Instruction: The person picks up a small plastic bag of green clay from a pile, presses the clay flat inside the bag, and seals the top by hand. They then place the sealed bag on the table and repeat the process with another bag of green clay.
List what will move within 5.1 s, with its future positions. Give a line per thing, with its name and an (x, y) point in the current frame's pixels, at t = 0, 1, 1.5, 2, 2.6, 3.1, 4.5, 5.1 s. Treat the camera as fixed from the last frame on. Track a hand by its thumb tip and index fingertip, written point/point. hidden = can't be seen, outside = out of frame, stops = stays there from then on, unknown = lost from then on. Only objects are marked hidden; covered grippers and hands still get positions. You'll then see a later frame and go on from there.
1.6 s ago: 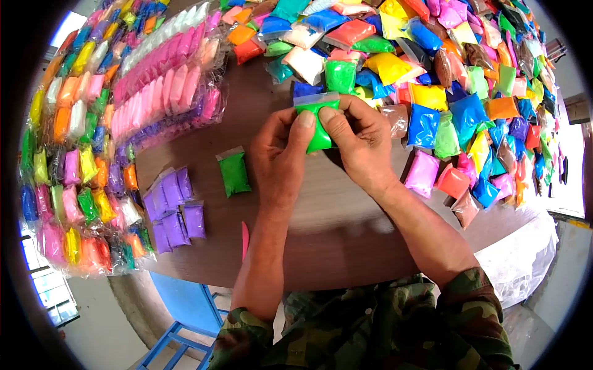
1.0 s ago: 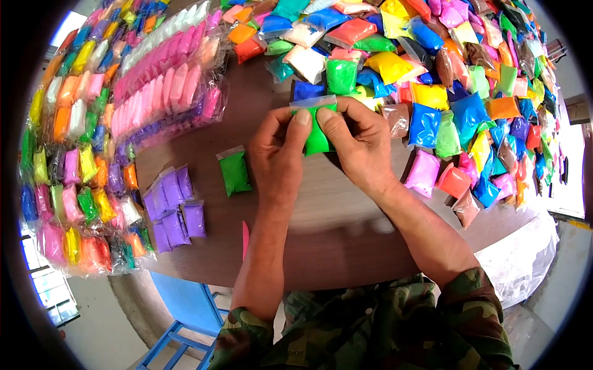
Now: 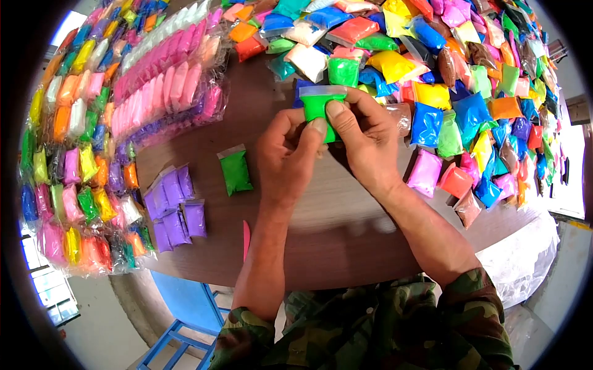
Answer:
small bag of green clay: (322, 114) (325, 113) (319, 123) (319, 126) (319, 128) (308, 172) (352, 253) (351, 258)
pink plastic knife: (246, 240) (246, 240) (246, 240) (246, 240) (246, 240) hidden (320, 253) (339, 237)
left hand: (320, 122)/(320, 119) (322, 127)/(321, 118) (309, 118)/(309, 118) (310, 118)/(311, 118) (315, 118)/(316, 123) (249, 219)/(244, 206) (311, 264)/(309, 263) (331, 244)/(334, 236)
right hand: (333, 105)/(328, 95) (334, 106)/(328, 95) (325, 112)/(321, 105) (329, 109)/(323, 114) (333, 106)/(324, 105) (317, 151)/(317, 138) (356, 271)/(350, 262) (353, 272)/(350, 262)

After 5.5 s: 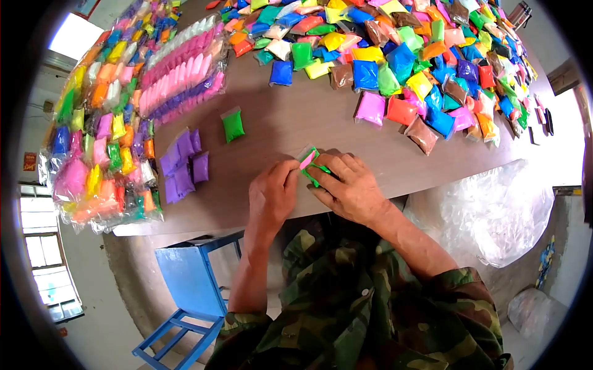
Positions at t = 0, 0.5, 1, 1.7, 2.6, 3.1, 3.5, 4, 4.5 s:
pink plastic knife: (302, 166) (287, 161) (299, 168) (289, 179) (285, 178) (301, 186) (290, 183) (288, 184) (244, 177)
left hand: (295, 169)/(296, 165) (283, 166)/(284, 162) (289, 173)/(290, 167) (284, 185)/(283, 182) (280, 184)/(278, 179) (292, 192)/(292, 189) (284, 190)/(283, 186) (280, 188)/(278, 185) (242, 183)/(239, 180)
right hand: (319, 189)/(315, 170) (317, 191)/(314, 173) (318, 187)/(318, 171) (324, 179)/(321, 168) (320, 178)/(318, 167) (321, 175)/(317, 166) (316, 180)/(312, 170) (315, 181)/(309, 175) (307, 193)/(299, 169)

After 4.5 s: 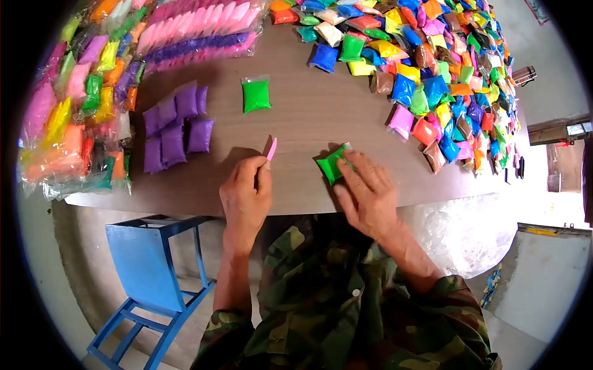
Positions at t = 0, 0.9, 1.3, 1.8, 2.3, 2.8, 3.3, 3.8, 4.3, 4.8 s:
small bag of green clay: (335, 164) (304, 107) (287, 93) stops
pink plastic knife: (269, 158) (265, 160) (265, 158) (262, 160) (255, 162) (261, 158) (246, 164) stops
small bag of green clay: (351, 48) (351, 48) (351, 48) (351, 48) (349, 49) (367, 117) (358, 175) (359, 192) (369, 199) (381, 180)
left hand: (263, 165)/(262, 160) (259, 164)/(257, 160) (260, 162)/(258, 158) (260, 161)/(259, 158) (257, 160)/(255, 158) (261, 162)/(259, 157) (354, 193)/(348, 183) (351, 199)/(348, 200) (364, 200)/(361, 201) (384, 168)/(383, 167)
right hand: (340, 189)/(343, 163) (307, 122)/(300, 109) (288, 102)/(283, 91) (305, 100)/(296, 81) (354, 53)/(357, 34) (378, 112)/(377, 116) (373, 176)/(366, 179) (369, 204)/(363, 190) (387, 203)/(374, 194) (397, 183)/(388, 169)

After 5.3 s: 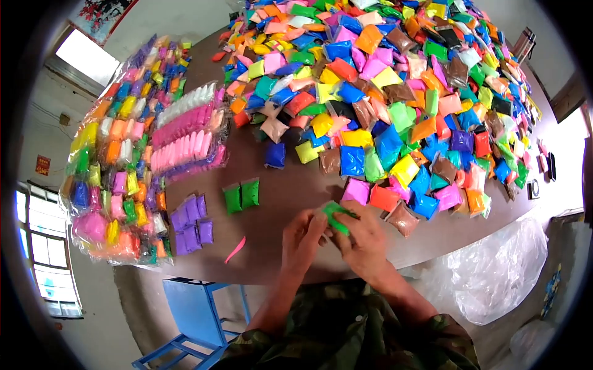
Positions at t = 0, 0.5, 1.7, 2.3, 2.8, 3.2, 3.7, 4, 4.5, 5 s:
small bag of green clay: (337, 217) (301, 184) (311, 159) (311, 155) (302, 157) (298, 159) (295, 165) (295, 166) (298, 169) (301, 164)
left hand: (319, 213)/(326, 219) (287, 177)/(291, 179) (298, 159)/(300, 163) (300, 164)/(303, 170) (296, 160)/(299, 170) (293, 162)/(295, 172) (287, 159)/(290, 169) (287, 159)/(289, 169) (290, 161)/(291, 165) (297, 164)/(298, 166)
right hand: (339, 228)/(339, 214) (296, 180)/(298, 175) (306, 147)/(304, 154) (309, 147)/(303, 151) (303, 152)/(303, 161) (300, 153)/(303, 162) (296, 156)/(301, 165) (298, 157)/(305, 166) (297, 159)/(300, 165) (301, 154)/(301, 156)

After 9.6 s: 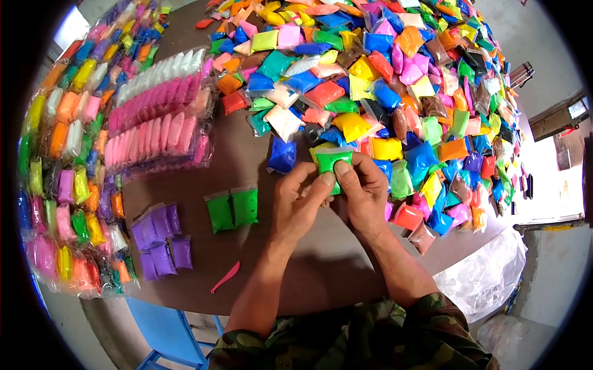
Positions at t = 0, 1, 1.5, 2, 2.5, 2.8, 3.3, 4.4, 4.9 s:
small bag of green clay: (334, 167) (331, 179) (327, 184) (329, 168) (330, 165) (333, 164) (331, 165) (330, 178) (325, 179)
left hand: (331, 177)/(331, 177) (327, 173)/(326, 173) (321, 170)/(322, 171) (325, 175)/(324, 173) (322, 176)/(325, 176) (324, 174)/(328, 175) (324, 174)/(327, 171) (324, 170)/(326, 175) (321, 169)/(319, 172)
right hand: (342, 165)/(332, 160) (337, 168)/(331, 164) (333, 171)/(329, 165) (335, 165)/(330, 162) (338, 163)/(340, 174) (337, 167)/(338, 170) (334, 167)/(333, 168) (336, 166)/(335, 175) (331, 171)/(329, 171)

